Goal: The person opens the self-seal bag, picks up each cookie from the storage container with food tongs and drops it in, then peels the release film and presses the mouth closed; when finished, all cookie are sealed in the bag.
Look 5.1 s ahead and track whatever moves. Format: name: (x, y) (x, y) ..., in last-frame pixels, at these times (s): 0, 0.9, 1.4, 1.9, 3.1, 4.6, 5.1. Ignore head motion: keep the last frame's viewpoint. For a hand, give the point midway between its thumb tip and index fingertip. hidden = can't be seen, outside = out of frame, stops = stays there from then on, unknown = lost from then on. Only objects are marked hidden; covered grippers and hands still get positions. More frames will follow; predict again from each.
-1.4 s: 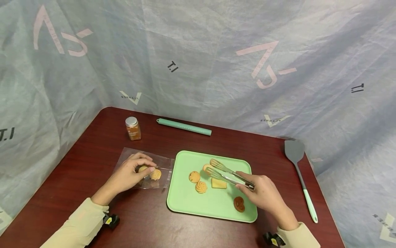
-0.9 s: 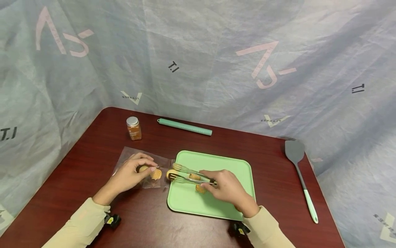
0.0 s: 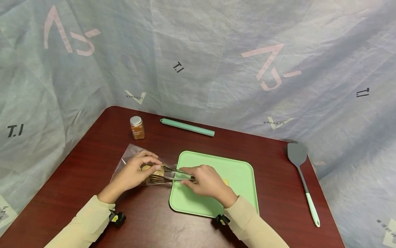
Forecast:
metal food tongs: (171, 175) (166, 173) (166, 174) (206, 177) (239, 186) (240, 187) (236, 183)
rectangular yellow biscuit: (225, 182) (225, 182) (225, 182) (225, 182) (221, 180) (220, 178) (214, 175)
right hand: (182, 177) (171, 173) (174, 174) (215, 181) (249, 190) (250, 191) (245, 188)

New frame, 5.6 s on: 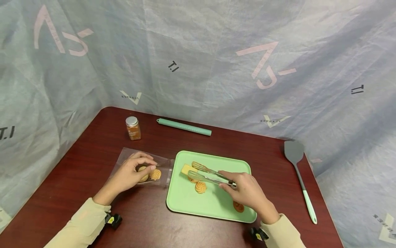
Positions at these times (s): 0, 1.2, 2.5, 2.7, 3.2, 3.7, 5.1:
metal food tongs: (210, 176) (175, 169) (174, 169) (173, 168) (199, 174) (242, 189) (255, 199)
rectangular yellow biscuit: (189, 171) (156, 162) (158, 165) (158, 165) (158, 168) stops
brown pretzel-shaped cookie: (238, 206) (238, 206) (238, 206) (238, 206) (238, 206) (238, 206) (234, 194)
right hand: (220, 180) (183, 171) (182, 170) (182, 170) (208, 177) (252, 194) (264, 203)

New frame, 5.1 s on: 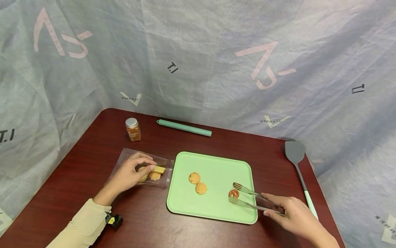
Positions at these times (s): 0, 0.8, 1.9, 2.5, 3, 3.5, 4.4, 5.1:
metal food tongs: (255, 200) (256, 202) (255, 201) (254, 201) (253, 199) (252, 197) (212, 176) (179, 167)
brown pretzel-shaped cookie: (234, 195) (233, 195) (231, 195) (230, 193) (230, 193) (229, 190) (191, 173) (159, 165)
right hand: (264, 204) (266, 207) (264, 206) (263, 204) (263, 203) (262, 202) (222, 179) (189, 169)

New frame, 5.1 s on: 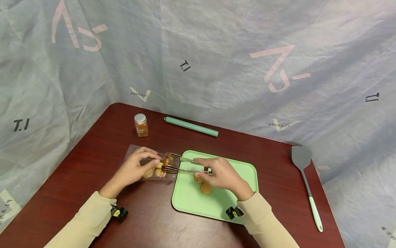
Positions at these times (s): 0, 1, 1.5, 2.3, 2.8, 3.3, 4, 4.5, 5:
metal food tongs: (187, 166) (196, 169) (226, 183) (230, 191) (232, 190) (230, 189) (222, 181) (194, 173) (202, 170)
brown pretzel-shaped cookie: (166, 163) (166, 174) stops
round swirl butter cookie: (206, 188) (206, 188) (206, 188) (208, 186) (210, 184) (210, 184) (201, 176) (176, 168) (172, 167)
right hand: (197, 169) (205, 173) (234, 186) (240, 195) (241, 193) (240, 193) (231, 186) (204, 174) (210, 173)

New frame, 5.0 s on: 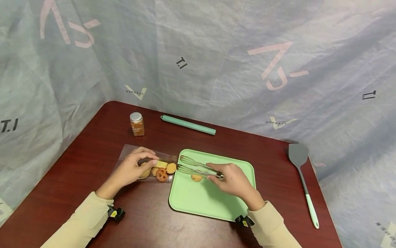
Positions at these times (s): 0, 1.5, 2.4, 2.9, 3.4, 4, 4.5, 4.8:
metal food tongs: (199, 169) (217, 174) (226, 178) (217, 177) (212, 174) (180, 167) (178, 167) (197, 165)
round chocolate chip cookie: (197, 176) (197, 176) (197, 176) (198, 172) (192, 170) (161, 163) (159, 164) (157, 166)
right hand: (208, 172) (224, 178) (233, 183) (226, 182) (219, 179) (190, 170) (186, 170) (205, 170)

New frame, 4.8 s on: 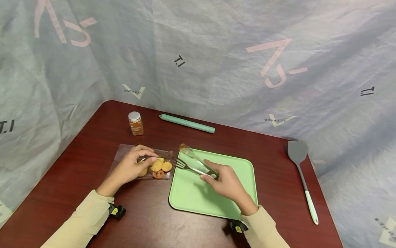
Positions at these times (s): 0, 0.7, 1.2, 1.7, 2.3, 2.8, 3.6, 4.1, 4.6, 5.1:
metal food tongs: (196, 164) (270, 188) (271, 198) stops
clear self-seal bag: (141, 162) (141, 162) (141, 162) (141, 162) (141, 161) (141, 162) (145, 165) (145, 166) (148, 162) (151, 159)
brown pretzel-shaped cookie: (158, 174) (158, 174) (158, 174) (158, 174) (158, 174) (158, 174) (158, 174) (158, 174) (159, 166) (158, 165)
round swirl butter cookie: (167, 167) (167, 167) (167, 167) (167, 167) (167, 167) (167, 167) (167, 167) (167, 167) (168, 158) (165, 157)
left hand: (158, 159) (158, 159) (158, 159) (159, 159) (159, 159) (158, 159) (168, 148) (169, 150) (165, 142) (163, 138)
right hand: (204, 168) (274, 183) (276, 193) (238, 186) (164, 174) (163, 173) (162, 179) (163, 180) (164, 178) (166, 175)

